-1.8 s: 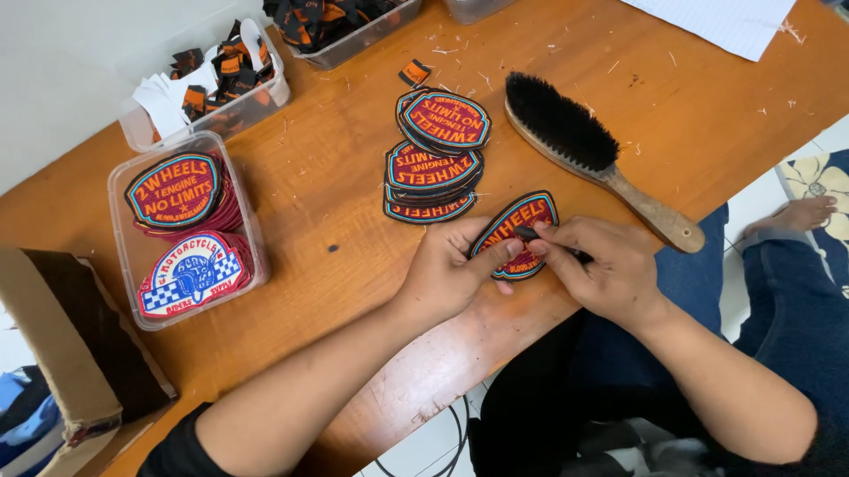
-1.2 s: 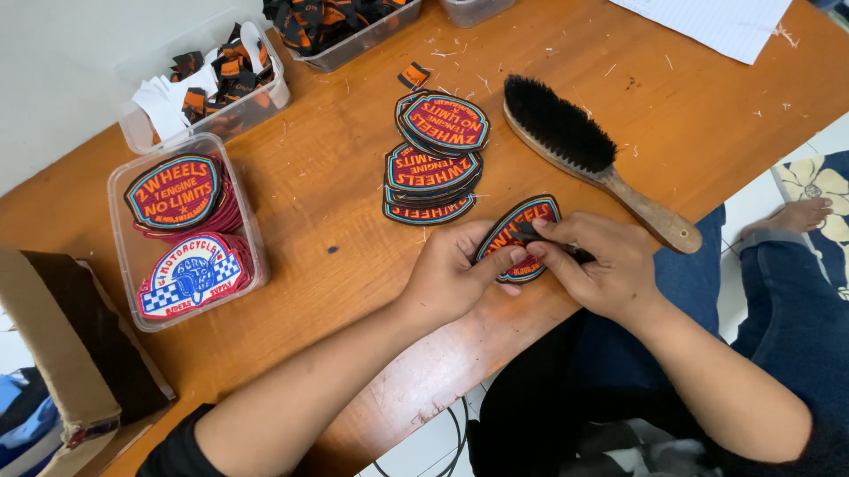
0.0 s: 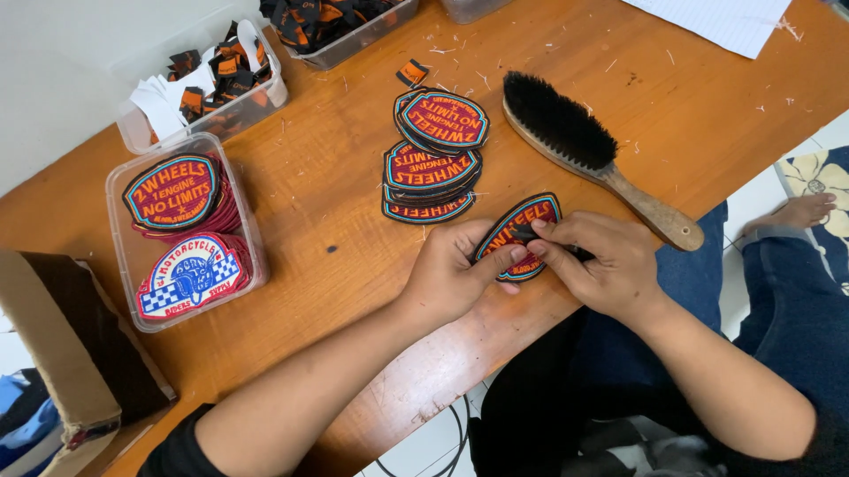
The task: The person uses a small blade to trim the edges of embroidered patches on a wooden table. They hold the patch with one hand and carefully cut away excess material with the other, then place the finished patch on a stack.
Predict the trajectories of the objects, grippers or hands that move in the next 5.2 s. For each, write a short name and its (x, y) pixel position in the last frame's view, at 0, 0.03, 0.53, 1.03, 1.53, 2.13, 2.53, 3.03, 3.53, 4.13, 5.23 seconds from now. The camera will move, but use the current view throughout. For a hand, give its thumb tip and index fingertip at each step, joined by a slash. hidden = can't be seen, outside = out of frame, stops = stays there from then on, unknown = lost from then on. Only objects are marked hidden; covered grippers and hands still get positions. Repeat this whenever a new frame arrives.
left hand: (525, 253)/(529, 251) (526, 253)/(529, 252) (526, 253)/(531, 251) (525, 251)/(530, 249) (524, 249)/(530, 248) (524, 250)/(532, 249) (527, 253)/(533, 249) (528, 256)/(532, 254) (532, 256)/(535, 250) (536, 251)/(540, 249) (541, 264)/(547, 259)

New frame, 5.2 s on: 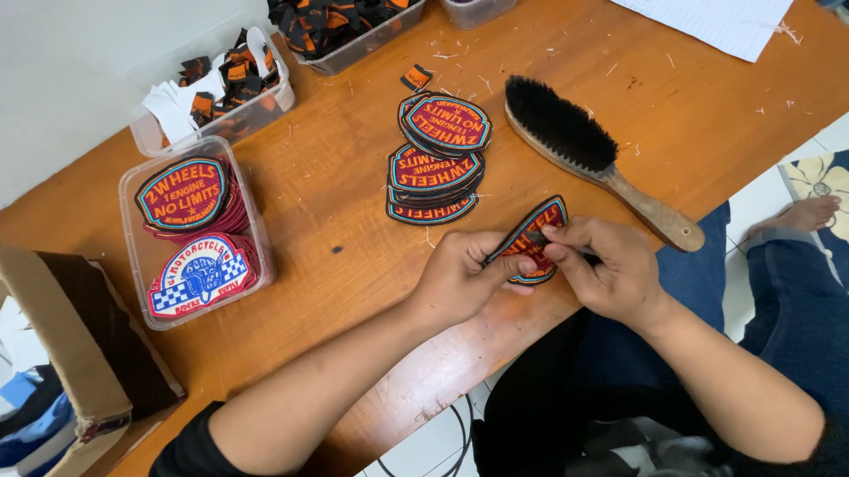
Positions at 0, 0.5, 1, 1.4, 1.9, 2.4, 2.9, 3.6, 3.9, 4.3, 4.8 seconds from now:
small black thread snips: (561, 246) (545, 252) (581, 228) (555, 237) (551, 246) (551, 247) (550, 247) (551, 252) (546, 253) stops
left hand: (543, 265)/(549, 259) (542, 265)/(544, 263) (533, 255)/(537, 248) (535, 264)/(544, 254) (529, 253)/(546, 256) (529, 264)/(545, 258) (528, 259)/(544, 252) (530, 263)/(545, 260) (530, 261)/(545, 258) (525, 257)/(540, 254) (526, 256)/(539, 253)
right hand: (551, 245)/(553, 246) (532, 252)/(540, 257) (573, 222)/(565, 218) (541, 242)/(545, 225) (535, 248)/(538, 237) (535, 255)/(538, 236) (534, 250)/(538, 237) (536, 251)/(541, 243) (537, 250)/(539, 254) (534, 251)/(537, 249) (530, 250)/(536, 262)

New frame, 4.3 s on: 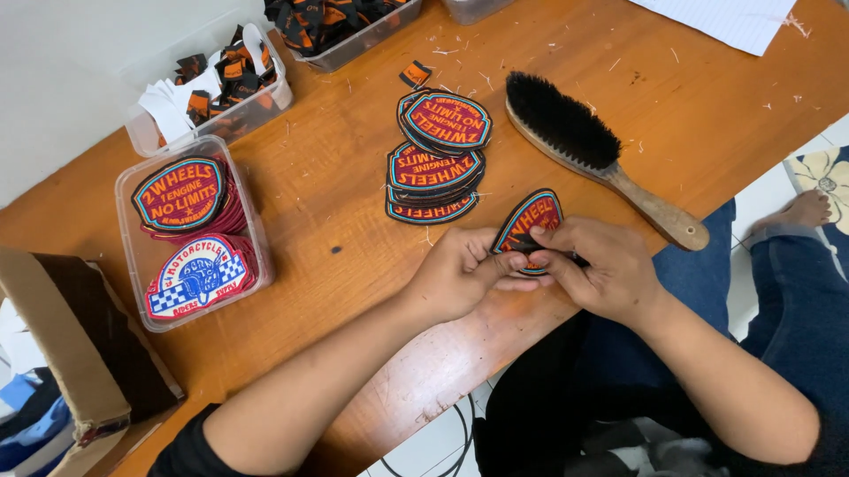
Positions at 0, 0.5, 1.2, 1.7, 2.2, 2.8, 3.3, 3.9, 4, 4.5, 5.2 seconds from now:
red embroidered 2 Wheels patch: (531, 233) (532, 233) (532, 221) (535, 209) (540, 223) (541, 220) (543, 224) (543, 225) (544, 224) (527, 202) (518, 240)
small black thread snips: (548, 249) (543, 250) (604, 215) (564, 248) (558, 250) (568, 251) (556, 252) (556, 251) (560, 250) (568, 243) (580, 232)
left hand: (526, 255)/(541, 252) (527, 254)/(541, 251) (476, 203)/(535, 231) (490, 219)/(528, 227) (500, 221)/(540, 236) (503, 220)/(530, 251) (505, 230)/(532, 253) (507, 224)/(518, 260) (508, 221)/(520, 259) (494, 206)/(530, 219) (476, 194)/(511, 201)
right hand: (535, 249)/(539, 247) (532, 249)/(538, 260) (569, 208)/(578, 221) (542, 249)/(533, 218) (533, 250)/(525, 221) (544, 244)/(535, 223) (538, 244)/(530, 230) (536, 244)/(531, 234) (541, 242)/(535, 232) (518, 300)/(529, 195) (547, 225)/(554, 251)

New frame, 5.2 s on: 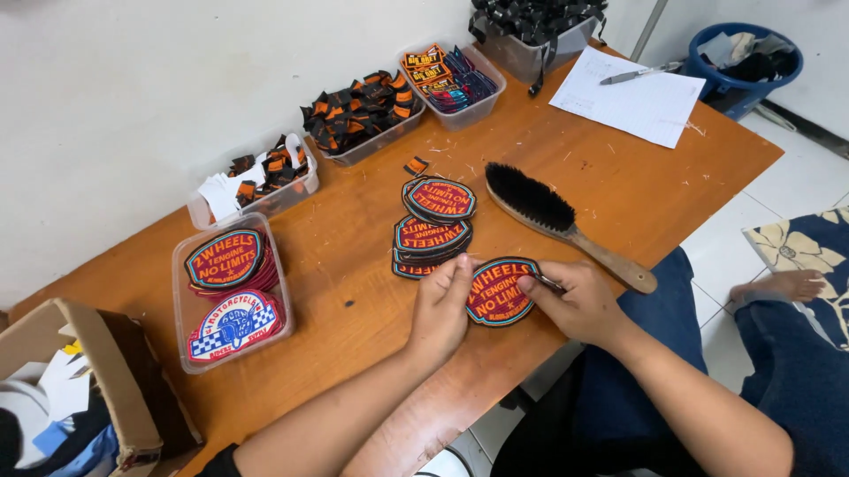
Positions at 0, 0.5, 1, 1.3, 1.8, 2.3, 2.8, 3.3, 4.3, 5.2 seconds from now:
red embroidered 2 Wheels patch: (501, 291) (497, 266) (487, 254) (478, 258) (497, 267) (495, 273) (493, 277) (496, 282) (494, 295) (499, 298)
small black thread snips: (549, 284) (612, 278) (663, 256) (610, 274) (651, 258) (619, 267) (614, 268) (613, 271) (535, 283) (537, 292)
wooden brush with black bristles: (557, 223) (552, 225) (625, 196) (534, 244) (615, 192) (583, 220) (576, 222) (574, 223) stops
left hand: (466, 255)/(494, 261) (472, 259)/(498, 260) (455, 252)/(489, 247) (457, 255)/(483, 247) (469, 280)/(464, 289) (477, 286)/(481, 294) (483, 280)/(494, 281) (489, 283)/(496, 289) (500, 294)/(504, 283) (502, 296)/(505, 286)
right hand: (523, 279)/(531, 300) (577, 260)/(614, 279) (640, 240)/(659, 267) (573, 280)/(602, 293) (631, 239)/(650, 272) (638, 273)/(640, 277) (627, 264)/(625, 270) (613, 256)/(626, 276) (525, 287)/(537, 272) (525, 293)/(540, 290)

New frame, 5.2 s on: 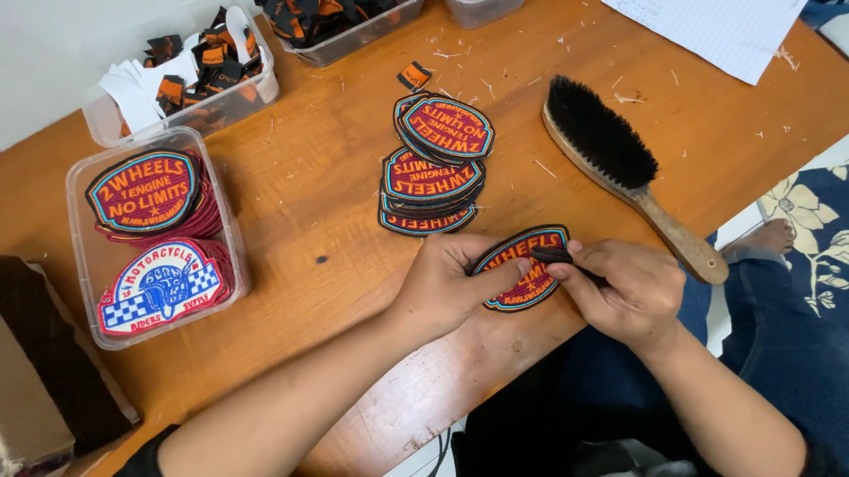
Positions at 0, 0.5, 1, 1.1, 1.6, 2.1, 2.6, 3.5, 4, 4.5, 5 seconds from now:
small black thread snips: (568, 261) (573, 261) (573, 263) (572, 263) (570, 260) (582, 265) (582, 262) (579, 262) (579, 261) (607, 232) (606, 222)
left hand: (525, 267)/(530, 252) (526, 268)/(534, 249) (529, 269)/(534, 249) (528, 269)/(534, 247) (525, 268)/(532, 248) (529, 266)/(536, 246) (535, 268)/(538, 248) (531, 271)/(538, 250) (533, 268)/(539, 249) (538, 268)/(548, 252) (541, 268)/(553, 254)
right hand: (552, 260)/(570, 258) (555, 259)/(575, 253) (557, 259)/(575, 259) (556, 259)/(572, 258) (556, 256)/(571, 255) (564, 254)/(580, 253) (560, 252)/(575, 249) (555, 253)/(569, 249) (554, 251)/(567, 253) (558, 277)/(574, 217) (560, 231)/(564, 222)

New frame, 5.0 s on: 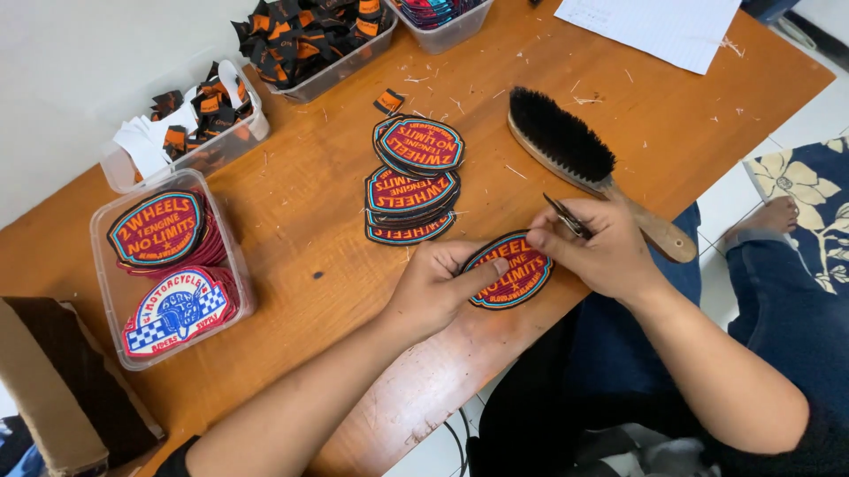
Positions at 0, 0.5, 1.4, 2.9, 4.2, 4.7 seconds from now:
red embroidered 2 Wheels patch: (508, 269) (502, 263) (504, 264) (496, 224) stops
small black thread snips: (568, 217) (593, 231) (603, 255) (534, 256) stops
left hand: (509, 265)/(520, 251) (487, 267)/(502, 282) (494, 263)/(497, 285) (491, 262)/(486, 206) (498, 260)/(485, 198) (501, 261)/(490, 201)
right hand: (528, 230)/(532, 222) (550, 256)/(553, 218) (553, 260)/(559, 259) (527, 253)/(516, 232) (527, 254)/(528, 245) (527, 256)/(529, 245)

